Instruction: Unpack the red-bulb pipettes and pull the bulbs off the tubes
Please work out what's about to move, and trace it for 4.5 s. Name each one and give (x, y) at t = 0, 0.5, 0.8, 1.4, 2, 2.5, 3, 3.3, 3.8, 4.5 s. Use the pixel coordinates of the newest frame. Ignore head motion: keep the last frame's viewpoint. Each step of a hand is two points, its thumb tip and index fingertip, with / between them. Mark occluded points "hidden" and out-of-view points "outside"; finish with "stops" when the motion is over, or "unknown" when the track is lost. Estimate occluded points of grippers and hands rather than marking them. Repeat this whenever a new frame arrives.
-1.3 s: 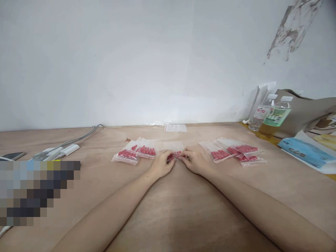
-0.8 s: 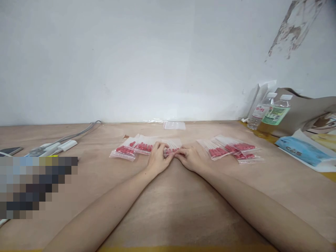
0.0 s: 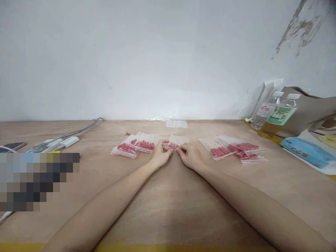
clear zip bag of pipettes: (177, 143) (178, 143) (179, 146) (179, 152) (176, 161) (174, 161) (173, 162) (173, 161) (174, 158) (173, 158)
bunch of red-bulb pipettes: hidden hidden hidden hidden hidden hidden hidden (178, 160) (185, 153) (198, 142)
left hand: (173, 151)/(170, 142) (175, 148)/(171, 140) (174, 150)/(171, 140) (178, 157)/(179, 148) (171, 168)/(174, 156) (169, 164)/(172, 155) (169, 165)/(173, 156) (169, 164)/(172, 155) (168, 163)/(169, 154) (167, 162)/(167, 154)
right hand: (178, 149)/(177, 153) (176, 149)/(175, 153) (181, 146)/(180, 149) (195, 151)/(191, 151) (185, 164)/(183, 160) (180, 169)/(180, 159) (180, 171)/(180, 160) (181, 166)/(183, 159) (187, 158)/(187, 152) (202, 147)/(195, 142)

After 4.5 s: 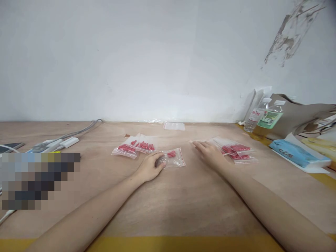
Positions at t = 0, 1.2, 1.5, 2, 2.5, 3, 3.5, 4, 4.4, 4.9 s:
clear zip bag of pipettes: (171, 158) (171, 164) (172, 164) (173, 159) (175, 163) (174, 162) (166, 164) (144, 141) (116, 143) (113, 146)
bunch of red-bulb pipettes: (168, 155) (168, 155) (177, 163) (186, 151) (188, 144) stops
left hand: (165, 163)/(166, 154) (168, 171)/(172, 159) (169, 171)/(172, 158) (168, 166)/(168, 155) (171, 168)/(175, 159) (170, 166)/(170, 157) (162, 156)/(162, 154) (139, 138)/(136, 138) (119, 142)/(111, 140) (147, 151)/(152, 151)
right hand: (198, 149)/(192, 144) (180, 163)/(181, 160) (180, 165)/(182, 160) (190, 148)/(190, 145) (189, 148)/(184, 145) (185, 151)/(182, 148) (173, 173)/(169, 159) (175, 164)/(173, 157) (175, 165)/(174, 160) (175, 164)/(175, 161)

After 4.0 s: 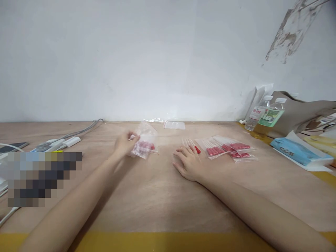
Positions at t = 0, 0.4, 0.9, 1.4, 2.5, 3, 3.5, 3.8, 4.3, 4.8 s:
clear zip bag of pipettes: (144, 140) (117, 142) (113, 146) stops
clear zip bag of pipettes: (148, 145) (148, 145) (149, 145) (164, 150) (163, 150) (164, 149) (167, 165) (166, 166) (165, 166) (164, 166)
left hand: (139, 137)/(136, 137) (119, 142)/(112, 139) (147, 150)/(152, 150) (169, 160)/(170, 160) (170, 159)/(170, 161) (170, 158)/(171, 162) (165, 157)/(169, 153) (165, 170)/(170, 159) (163, 173)/(166, 161) (163, 171)/(166, 159)
right hand: (175, 162)/(173, 155) (175, 163)/(174, 159) (175, 163)/(174, 160) (176, 158)/(174, 160) (174, 159)/(172, 162) (171, 159)/(171, 161) (179, 168)/(181, 170) (179, 160)/(177, 159) (176, 166)/(170, 161) (169, 170)/(169, 166)

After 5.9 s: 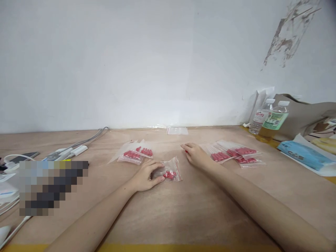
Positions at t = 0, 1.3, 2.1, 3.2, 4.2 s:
clear zip bag of pipettes: (167, 171) (164, 170) (163, 168) (161, 170) (123, 149)
bunch of red-bulb pipettes: (166, 174) (169, 172) (187, 157) (196, 153) (196, 153)
left hand: (164, 178)/(166, 166) (167, 174)/(169, 165) (162, 177)/(165, 164) (167, 177)/(170, 162) (114, 146)/(112, 145)
right hand: (187, 151)/(180, 147) (175, 181)/(170, 172) (193, 155)/(189, 156) (176, 190)/(167, 173) (180, 179)/(177, 175)

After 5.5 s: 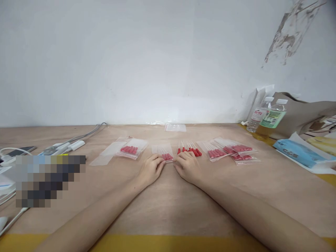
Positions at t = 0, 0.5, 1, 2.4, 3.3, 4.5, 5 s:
clear zip bag of pipettes: (163, 153) (161, 154) (159, 153) (159, 167) stops
left hand: (165, 162)/(168, 163) (165, 165)/(164, 166) (164, 162)/(166, 164) (161, 172)/(166, 160) (160, 168)/(164, 158) (161, 171)/(165, 160) (162, 171)/(166, 162)
right hand: (176, 163)/(174, 163) (171, 163)/(170, 164) (167, 162)/(167, 164) (170, 179)/(165, 160) (167, 171)/(163, 165) (170, 171)/(169, 166) (173, 175)/(172, 168)

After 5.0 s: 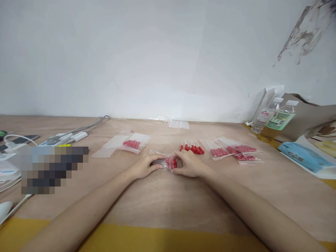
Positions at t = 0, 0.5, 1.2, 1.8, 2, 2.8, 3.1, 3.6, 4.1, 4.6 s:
bunch of red-bulb pipettes: (170, 162) (174, 156) (188, 135) (178, 148) (180, 146) stops
single red-bulb pipette: hidden hidden hidden (169, 142) (169, 142) (172, 142) (175, 146) stops
bunch of red-bulb pipettes: hidden hidden (165, 153) (165, 153) (165, 153) (165, 153) (165, 153) (165, 153) (165, 153) (166, 163)
left hand: (163, 166)/(168, 157) (159, 165)/(164, 156) (155, 166)/(157, 158) (159, 160)/(162, 152) (160, 161)/(163, 153) (172, 144)/(172, 140) (175, 144)/(173, 144) (165, 163)/(168, 150) (163, 164)/(167, 153) (163, 173)/(168, 155)
right hand: (174, 171)/(173, 164) (177, 160)/(179, 155) (187, 136)/(186, 134) (174, 150)/(176, 148) (176, 148)/(179, 148) (183, 154)/(182, 154) (184, 154)/(183, 154) (174, 158)/(172, 158) (175, 165)/(173, 165) (165, 169)/(169, 165)

